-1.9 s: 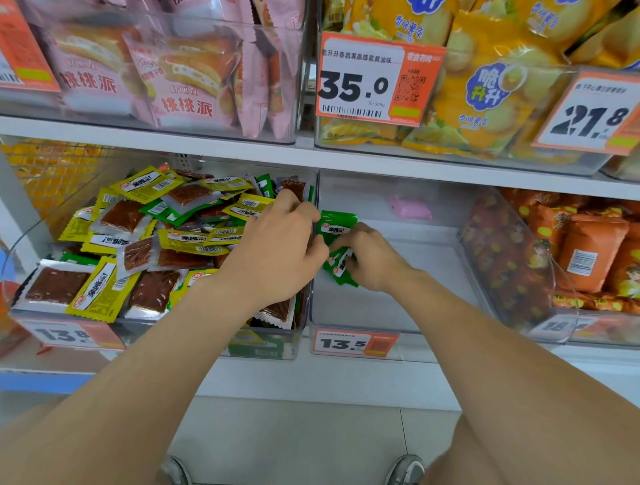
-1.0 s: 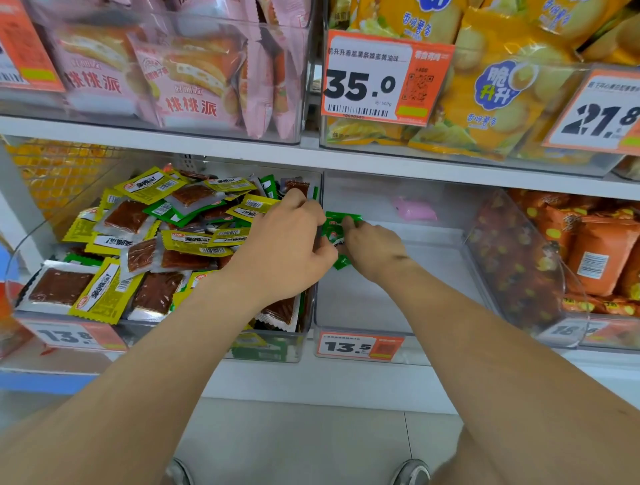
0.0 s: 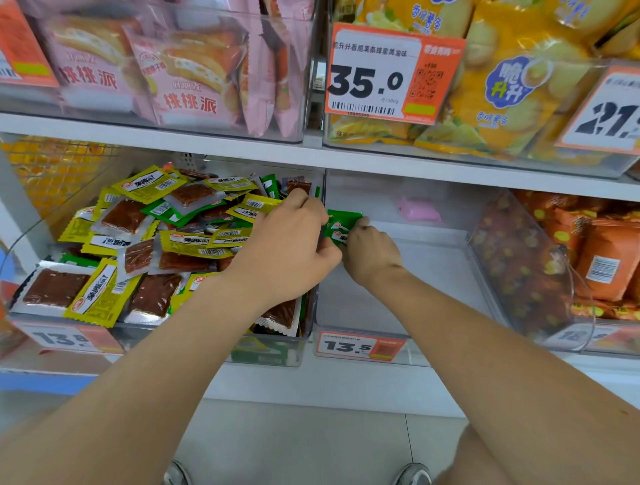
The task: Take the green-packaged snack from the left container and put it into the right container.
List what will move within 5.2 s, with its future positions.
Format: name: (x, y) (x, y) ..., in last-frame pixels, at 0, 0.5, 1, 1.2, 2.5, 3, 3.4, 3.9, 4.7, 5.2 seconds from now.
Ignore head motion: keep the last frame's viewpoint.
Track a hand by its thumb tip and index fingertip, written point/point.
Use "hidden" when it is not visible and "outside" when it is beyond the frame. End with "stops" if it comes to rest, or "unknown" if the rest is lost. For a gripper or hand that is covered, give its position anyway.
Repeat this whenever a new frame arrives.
left hand: (325, 243)/(321, 227) (329, 242)/(324, 229) (338, 261)/(330, 209) (336, 256)/(330, 205) (230, 305)/(240, 253) (234, 235)/(228, 208) (209, 289)/(212, 276) (246, 300)/(247, 283) (251, 292)/(246, 253) (238, 256)/(230, 240)
right hand: (357, 244)/(370, 213) (349, 249)/(332, 212) (338, 248)/(351, 211) (336, 250)/(356, 212) (266, 326)/(257, 268) (301, 215)/(292, 193) (284, 272)/(267, 256) (288, 299)/(291, 287) (290, 278)/(280, 288) (308, 247)/(310, 244)

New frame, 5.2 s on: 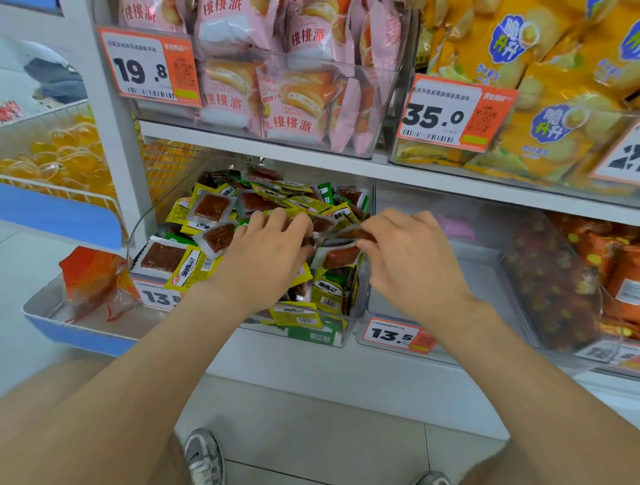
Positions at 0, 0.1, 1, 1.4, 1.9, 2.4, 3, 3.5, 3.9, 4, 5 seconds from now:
bunch of green snack packets: (342, 245) (347, 229) (348, 232) (343, 238) (373, 225) (349, 223) (400, 237) (383, 250) (378, 249) (378, 249) (385, 244)
yellow snack packet: hidden hidden (349, 196) (349, 199) (341, 278) (341, 278) hidden hidden hidden hidden hidden
left hand: (307, 246)/(300, 234) (316, 254)/(299, 236) (331, 224)/(349, 211) (322, 213)/(334, 212) (325, 243)/(297, 248) (347, 229)/(362, 222) (375, 249)/(381, 217) (384, 257)/(371, 241) (381, 253)/(371, 242) (381, 254)/(370, 242) (384, 249)/(371, 239)
right hand: (367, 244)/(369, 242) (375, 228)/(378, 227) (353, 232)/(367, 210) (343, 241)/(353, 208) (378, 225)/(378, 223) (346, 234)/(354, 249) (414, 255)/(405, 228) (401, 258)/(394, 247) (397, 255)/(383, 230) (398, 255)/(385, 232) (390, 257)/(407, 236)

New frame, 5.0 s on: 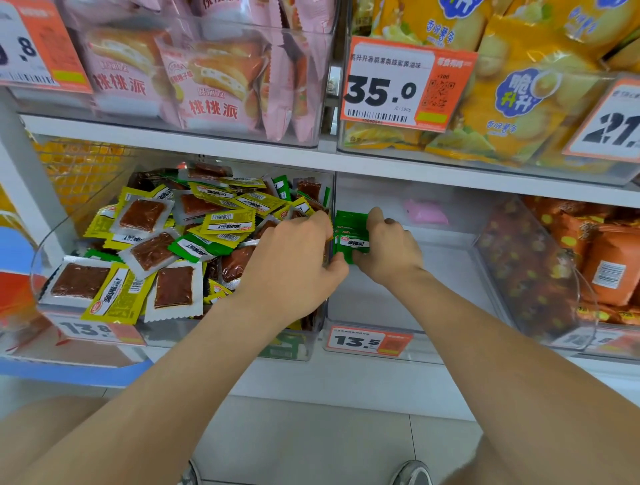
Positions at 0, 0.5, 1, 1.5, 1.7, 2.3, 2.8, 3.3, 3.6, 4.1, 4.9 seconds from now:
bunch of green snack packets: (351, 239) (307, 230) stops
stack of green snack packets: hidden hidden (207, 248) (213, 244) (214, 243) (219, 240) (222, 237) (204, 232) (201, 224) (212, 227) (225, 228)
green snack packet: hidden hidden hidden hidden hidden hidden hidden (300, 191) (267, 215) hidden hidden
left hand: (343, 250)/(328, 239) (205, 262)/(198, 232) (199, 258)/(207, 228) (216, 245)/(207, 227) (214, 236)/(196, 248) (146, 202)/(163, 204) (220, 234)/(216, 213) (197, 232)/(204, 207) (189, 226)/(206, 201) (208, 223)/(198, 187) (207, 251)/(243, 200)
right hand: (358, 252)/(374, 229) (288, 249)/(273, 245) (236, 245)/(209, 222) (231, 236)/(226, 212) (239, 237)/(220, 220) (233, 258)/(212, 247) (255, 214)/(282, 202) (255, 217)/(259, 185) (285, 214)/(271, 191) (270, 201)/(262, 184) (280, 211)/(256, 195)

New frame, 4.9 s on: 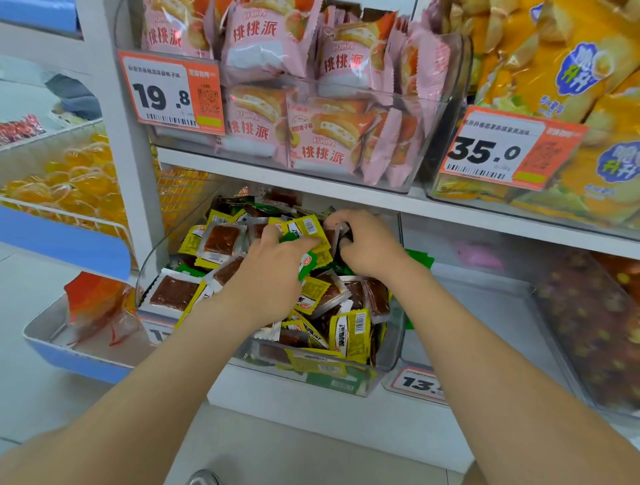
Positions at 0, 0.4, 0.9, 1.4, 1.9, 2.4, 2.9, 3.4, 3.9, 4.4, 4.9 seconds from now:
stack of green snack packets: (301, 256) (281, 245) (286, 225) (288, 225) (310, 236) (291, 236) (317, 226) (318, 269) (306, 238) (275, 243) (304, 251)
yellow snack packet: hidden hidden hidden (326, 250) (354, 317) stops
yellow snack packet: hidden hidden hidden hidden hidden (375, 262) (345, 275) (337, 248) (336, 259) (361, 288) (364, 297)
green snack packet: hidden hidden hidden hidden (368, 237) (358, 222) (336, 228) hidden hidden hidden hidden
left hand: (284, 276)/(320, 232) (270, 272)/(291, 223) (273, 237)/(285, 195) (275, 231)/(287, 208) (287, 246)/(319, 239) (272, 253)/(288, 201) (312, 232)/(319, 206) (322, 256)/(345, 249) (319, 253)/(334, 240) (270, 232)/(274, 223) (295, 242)/(298, 232)
right hand: (348, 244)/(325, 227) (352, 244)/(330, 234) (367, 216)/(358, 200) (345, 244)/(348, 263) (355, 241)/(368, 213) (375, 236)/(387, 211) (337, 248)/(360, 212) (344, 267)/(339, 251) (339, 264)/(362, 224) (371, 280)/(370, 240) (345, 254)/(351, 244)

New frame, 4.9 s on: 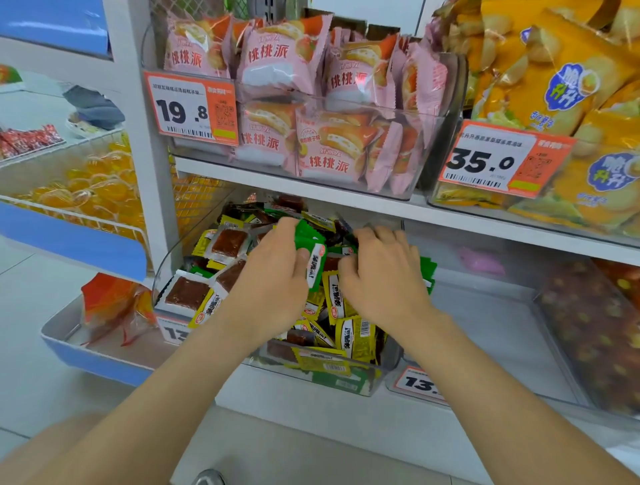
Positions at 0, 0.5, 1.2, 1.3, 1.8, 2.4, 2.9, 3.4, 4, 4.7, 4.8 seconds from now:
stack of green snack packets: (311, 254) (289, 248) (288, 251) (288, 250) (321, 256) (283, 249) (366, 253) (457, 272) (420, 323) (406, 292) (403, 291)
green snack packet: hidden (337, 246) (345, 290) (354, 291) (329, 272) (346, 255) (377, 260) hidden hidden hidden hidden
left hand: (302, 246)/(305, 236) (280, 240)/(278, 232) (284, 239)/(282, 242) (286, 239)/(284, 240) (307, 221)/(318, 205) (278, 229)/(281, 222) (353, 244)/(365, 220) (468, 257)/(473, 252) (417, 301)/(413, 265) stops
right hand: (350, 257)/(355, 248) (332, 251)/(342, 235) (333, 311)/(333, 289) (344, 296)/(337, 286) (335, 256)/(339, 260) (342, 256)/(345, 243) (363, 261)/(374, 280) (448, 284)/(441, 257) (428, 331)/(420, 305) (410, 306)/(419, 263) (406, 308)/(412, 263)

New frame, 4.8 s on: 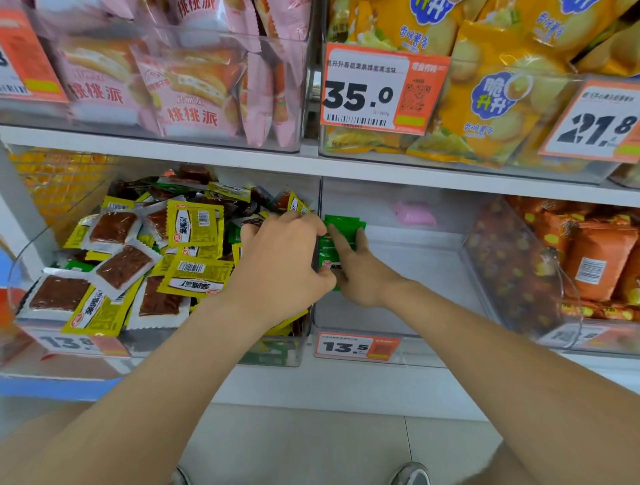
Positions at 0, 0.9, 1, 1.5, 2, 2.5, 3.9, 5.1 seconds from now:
stack of green snack packets: (331, 254) (334, 251) (335, 251) (337, 274) hidden hidden hidden hidden
green snack packet: hidden hidden hidden hidden hidden (271, 229) (245, 240) (258, 234)
green snack packet: hidden hidden hidden hidden hidden hidden (219, 244) (207, 210)
left hand: (329, 265)/(325, 227) (334, 260)/(326, 227) (327, 250)/(322, 227) (219, 238)/(231, 213) (226, 251)/(256, 210) (234, 212)/(243, 206) (210, 251)/(218, 218) (197, 220)/(201, 193)
right hand: (335, 271)/(338, 224) (337, 270)/(360, 249) (340, 270)/(366, 250) (338, 244)/(354, 232) (250, 273)/(260, 235) (251, 276)/(270, 246) (240, 236)/(237, 222) (247, 226)/(250, 215)

